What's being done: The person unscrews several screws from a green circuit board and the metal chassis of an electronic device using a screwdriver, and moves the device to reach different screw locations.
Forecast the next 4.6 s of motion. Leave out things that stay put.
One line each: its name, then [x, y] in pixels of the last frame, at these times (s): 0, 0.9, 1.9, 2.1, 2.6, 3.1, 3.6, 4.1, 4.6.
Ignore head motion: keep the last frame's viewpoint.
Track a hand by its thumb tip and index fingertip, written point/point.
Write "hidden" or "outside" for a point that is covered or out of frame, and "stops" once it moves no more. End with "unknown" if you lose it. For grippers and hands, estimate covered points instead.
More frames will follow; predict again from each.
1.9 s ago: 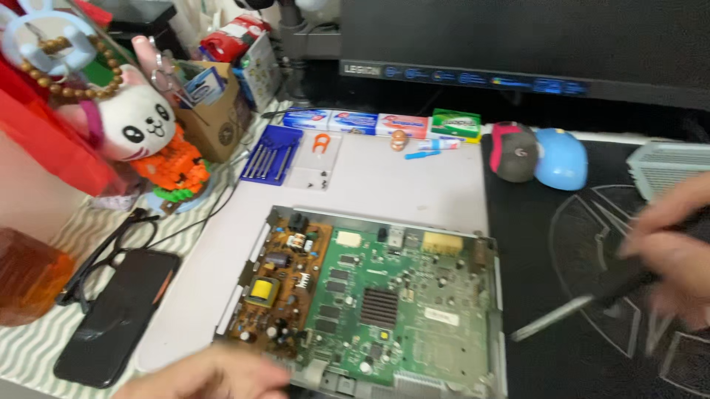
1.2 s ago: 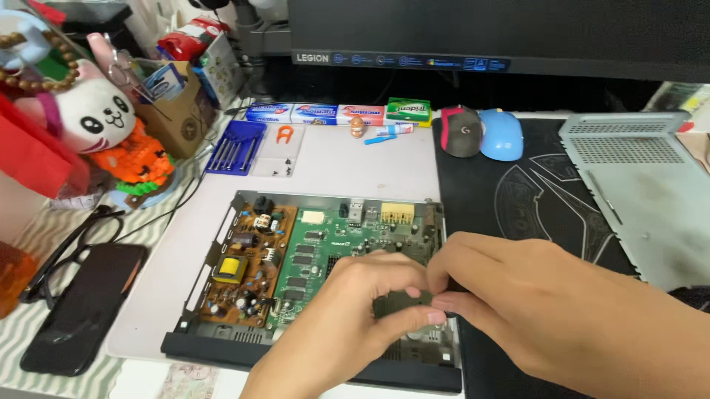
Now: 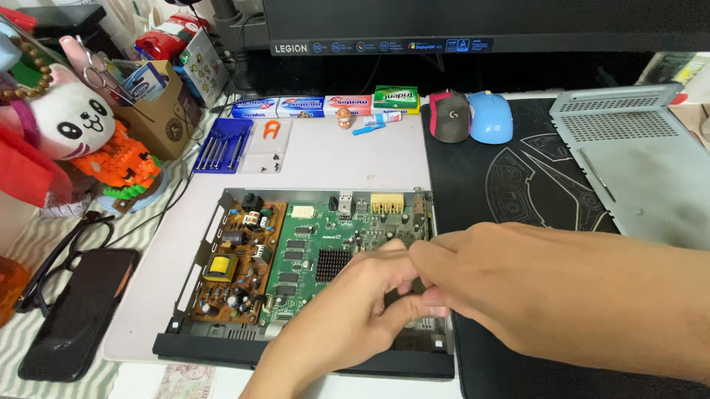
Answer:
black-handled screwdriver: hidden hidden [400, 277] [424, 266] [429, 275] [434, 283] [449, 274] [435, 272] [421, 271]
left hand: [447, 305]/[438, 316] [451, 315]/[426, 299] [454, 322]/[444, 301] [456, 323]/[421, 298] [438, 312]/[452, 283] [455, 321]/[423, 288] [458, 325]/[447, 285] [457, 336]/[454, 294] [459, 315]/[404, 307]
right hand: [473, 298]/[461, 298] [480, 299]/[441, 297] [478, 277]/[468, 303] [483, 321]/[460, 279] [518, 253]/[459, 297] [493, 273]/[471, 286] [484, 329]/[483, 277] [480, 282]/[465, 322] [427, 312]/[470, 276]

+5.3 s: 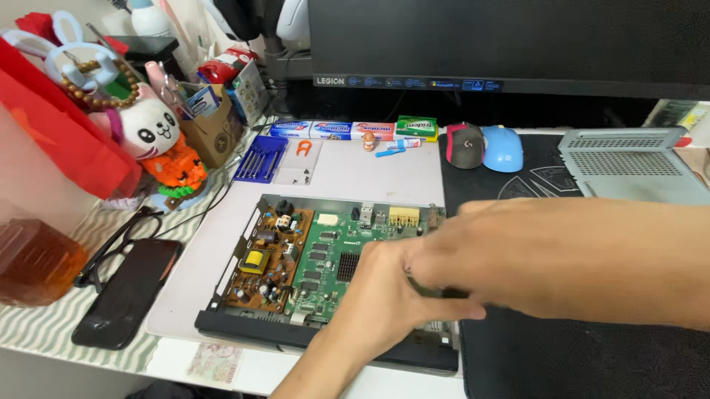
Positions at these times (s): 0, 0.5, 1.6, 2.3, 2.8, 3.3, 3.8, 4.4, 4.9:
black-handled screwdriver: [449, 292] [452, 282] [506, 258] [541, 240] [532, 250] [539, 259] [537, 249] [523, 248] [537, 224]
left hand: [473, 307]/[459, 283] [462, 314]/[448, 296] [436, 326]/[442, 322] [422, 311]/[405, 322] [295, 152]/[301, 158] [281, 155]/[288, 164] [299, 153]/[299, 160] [189, 251]/[200, 251] [202, 301]/[206, 270]
right hand: [481, 286]/[476, 294] [484, 304]/[467, 292] [506, 265]/[507, 279] [559, 226]/[558, 225] [550, 235]/[542, 235] [555, 253]/[553, 234] [548, 245]/[549, 225] [562, 226]/[547, 213] [547, 175]/[516, 180]

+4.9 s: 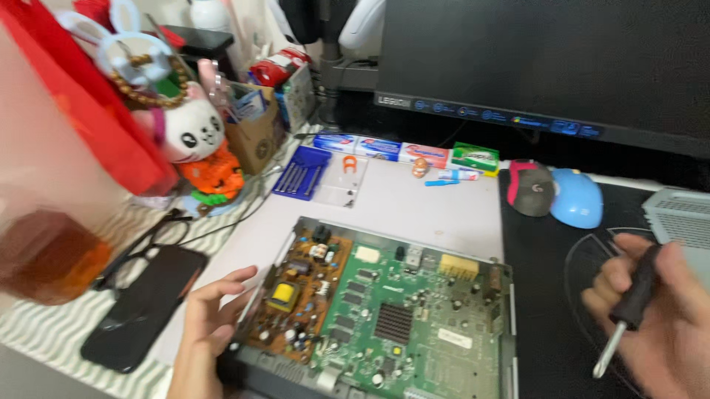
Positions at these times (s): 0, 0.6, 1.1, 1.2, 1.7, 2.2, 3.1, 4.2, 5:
black-handled screwdriver: [630, 305] [615, 321] [614, 323] [615, 327] [613, 326] [611, 324] [472, 307] [319, 324] hidden
left hand: [229, 329]/[237, 292] [202, 333]/[222, 305] [204, 328]/[220, 304] [205, 326]/[221, 303] [211, 329]/[228, 302] [214, 320]/[230, 300] [216, 315]/[239, 298] [193, 315]/[228, 301] [312, 364]/[311, 346]
right hand: [653, 249]/[606, 245] [619, 261]/[581, 264] [616, 261]/[579, 267] [615, 262]/[577, 268] [612, 266]/[574, 268] [610, 266]/[573, 266] [486, 287]/[470, 273] [296, 356]/[315, 331] [341, 347]/[326, 351]

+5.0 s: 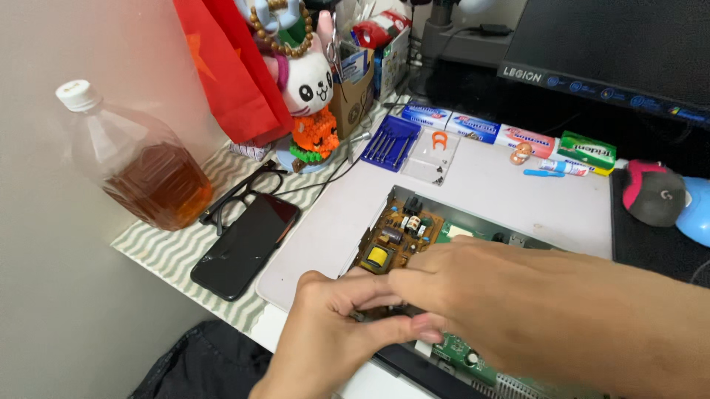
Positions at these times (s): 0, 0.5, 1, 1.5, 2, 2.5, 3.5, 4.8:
left hand: [435, 327]/[430, 310] [419, 314]/[406, 310] [426, 319]/[408, 307] [422, 323]/[415, 305] [422, 326]/[422, 326] [434, 317]/[404, 319] [427, 325]/[427, 296] [436, 323]/[406, 304]
right hand: [448, 317]/[431, 318] [429, 304]/[411, 312] [428, 310]/[429, 311] [399, 337]/[416, 299] [429, 317]/[414, 320] [423, 318]/[404, 302] [434, 308]/[400, 313] [403, 306]/[437, 285]

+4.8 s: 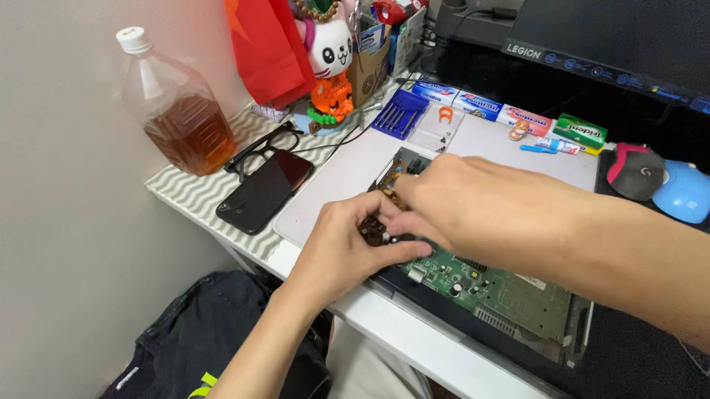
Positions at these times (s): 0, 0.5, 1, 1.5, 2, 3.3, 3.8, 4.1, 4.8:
black-handled screwdriver: [397, 213] [400, 211] [409, 236] [450, 218] [609, 220] [659, 225] [637, 219] [619, 227] [558, 188]
left hand: [426, 249]/[403, 234] [427, 253]/[389, 236] [415, 254]/[398, 235] [374, 246]/[378, 248] [389, 238]/[404, 235] [386, 260]/[390, 259] [457, 121]/[459, 120] [442, 124]/[435, 128] [345, 167]/[352, 162]
right hand: [400, 232]/[429, 221] [388, 247]/[416, 223] [413, 237]/[408, 228] [454, 227]/[433, 217] [615, 222]/[600, 208] [686, 227]/[668, 215] [675, 227]/[661, 213] [652, 232]/[639, 222] [576, 182]/[556, 179]

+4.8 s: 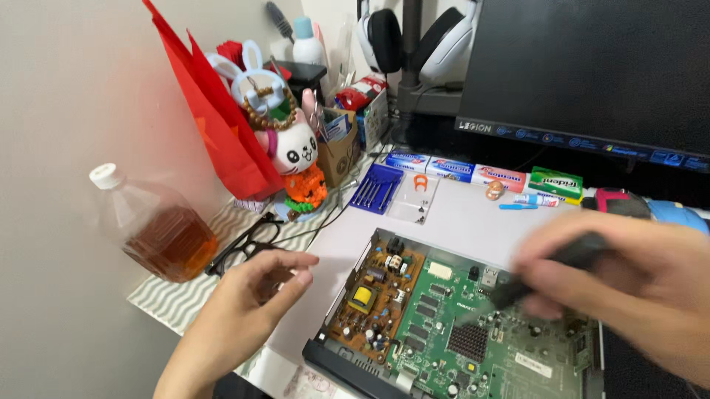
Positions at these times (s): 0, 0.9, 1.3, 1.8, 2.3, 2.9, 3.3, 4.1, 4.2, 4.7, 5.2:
black-handled screwdriver: [532, 279] [375, 336] [377, 334] [374, 333] [371, 331] hidden hidden hidden [374, 327] [371, 333] hidden
left hand: [315, 275]/[325, 264] [343, 354]/[353, 336] [370, 367]/[371, 337] [379, 356]/[386, 353] [393, 354]/[369, 335] [380, 360]/[367, 345] [389, 362]/[389, 342] [389, 352]/[381, 331] [394, 349]/[374, 329] [389, 353]/[374, 346] [397, 350]/[355, 338]
right hand: [548, 273]/[529, 268] [357, 362]/[361, 350] [368, 358]/[363, 348] [378, 355]/[384, 339] [372, 372]/[376, 331] [371, 368]/[361, 338] [392, 335]/[369, 359] [387, 350]/[380, 347] [369, 362]/[376, 334] [399, 329]/[375, 339] [381, 349]/[371, 332]

